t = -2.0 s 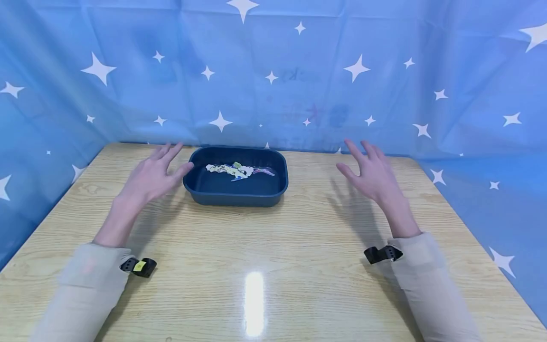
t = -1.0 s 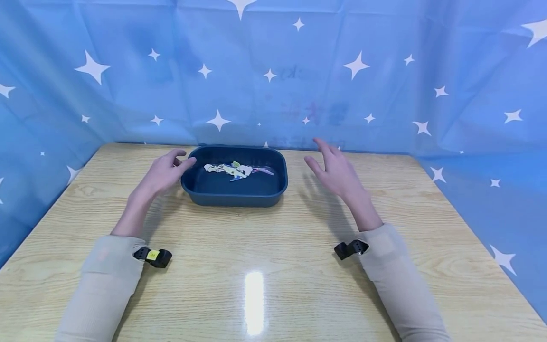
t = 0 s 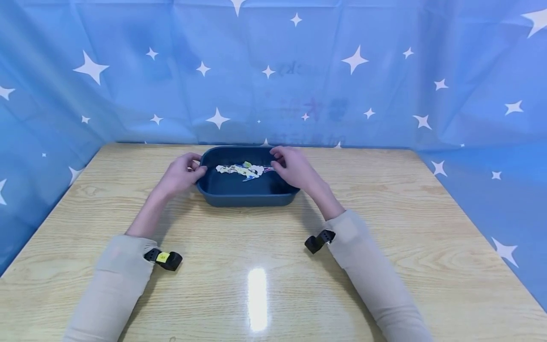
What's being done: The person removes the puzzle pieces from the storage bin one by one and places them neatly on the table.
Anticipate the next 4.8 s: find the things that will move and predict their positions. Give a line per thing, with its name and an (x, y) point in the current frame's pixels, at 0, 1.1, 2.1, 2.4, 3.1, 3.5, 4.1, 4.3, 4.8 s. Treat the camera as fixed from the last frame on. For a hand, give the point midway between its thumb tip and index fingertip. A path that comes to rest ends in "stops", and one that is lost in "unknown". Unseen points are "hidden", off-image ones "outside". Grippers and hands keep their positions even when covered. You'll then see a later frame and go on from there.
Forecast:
curved purple puzzle piece: (269, 169) (267, 177) (268, 177) (266, 167) (289, 150) (319, 155) (319, 170) stops
right hand: (278, 157) (276, 178) (269, 172) (271, 164) (297, 149) (327, 154) (333, 170) (335, 167) (320, 149)

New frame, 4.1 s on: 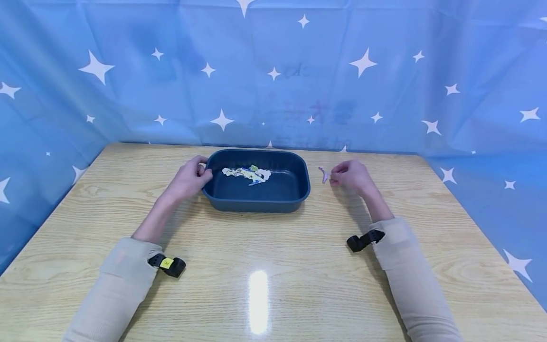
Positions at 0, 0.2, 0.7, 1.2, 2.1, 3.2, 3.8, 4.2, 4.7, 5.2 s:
red and blue puzzle piece: (267, 174) (267, 174) (267, 174) (267, 174) (265, 176) (266, 164) (318, 159) (339, 176) stops
right hand: (338, 175) (340, 172) (326, 154) (286, 158) (270, 177) (273, 159) (326, 155) (349, 173) (354, 169) (330, 151)

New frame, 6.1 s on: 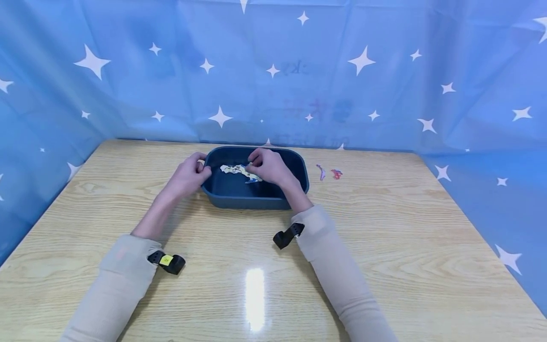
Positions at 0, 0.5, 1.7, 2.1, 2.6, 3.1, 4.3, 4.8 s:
large white and blue puzzle piece: (247, 173) (246, 173) (234, 172) (236, 155) (296, 143) (346, 163) (354, 175) (354, 175)
right hand: (254, 164) (257, 175) (245, 175) (250, 161) (307, 151) (359, 169) (354, 158) (318, 151)

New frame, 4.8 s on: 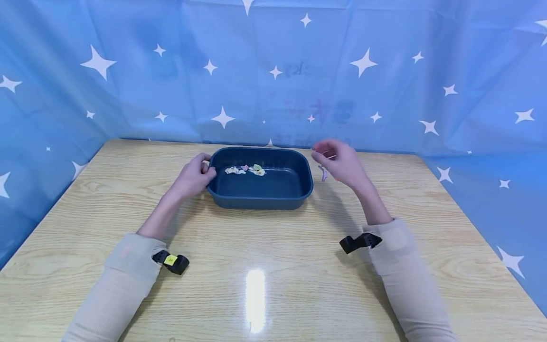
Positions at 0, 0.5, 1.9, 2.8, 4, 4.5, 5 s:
small cream puzzle piece: (259, 172) (259, 172) (258, 176) (253, 166) (331, 152) (367, 169) (370, 177)
right hand: (320, 152) (283, 158) (266, 178) (265, 166) (338, 149) (376, 166) (380, 176)

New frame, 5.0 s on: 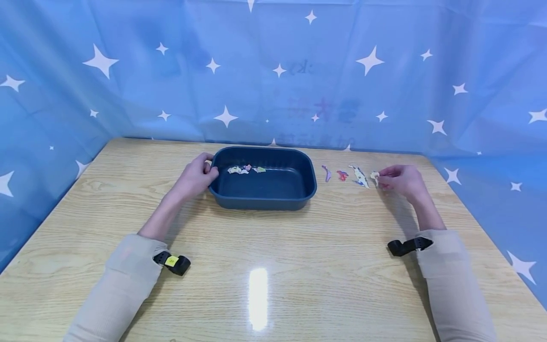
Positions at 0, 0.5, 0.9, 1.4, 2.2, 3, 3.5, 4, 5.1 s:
small green puzzle piece: (260, 169) (260, 169) (260, 169) (260, 169) (260, 169) (260, 169) (261, 172) (260, 170) (299, 155)
right hand: (386, 177) (390, 177) (384, 168) (363, 157) (308, 152) (267, 162) (265, 172) (266, 171) (308, 153)

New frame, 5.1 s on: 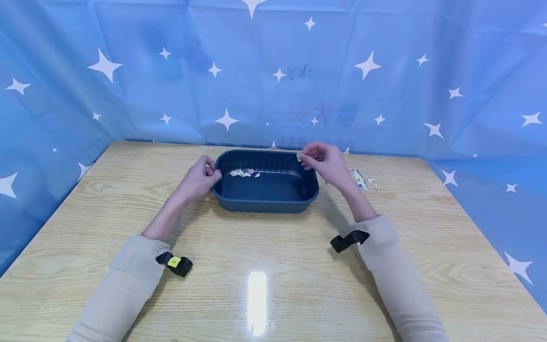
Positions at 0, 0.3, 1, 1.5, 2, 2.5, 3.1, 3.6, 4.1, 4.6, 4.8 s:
small green puzzle piece: (299, 157) (323, 153) (372, 165) (382, 181) stops
right hand: (308, 155) (330, 154) (380, 165) (392, 180) (397, 180) (387, 163) (344, 152) (297, 158) (265, 163) (263, 174) (262, 178)

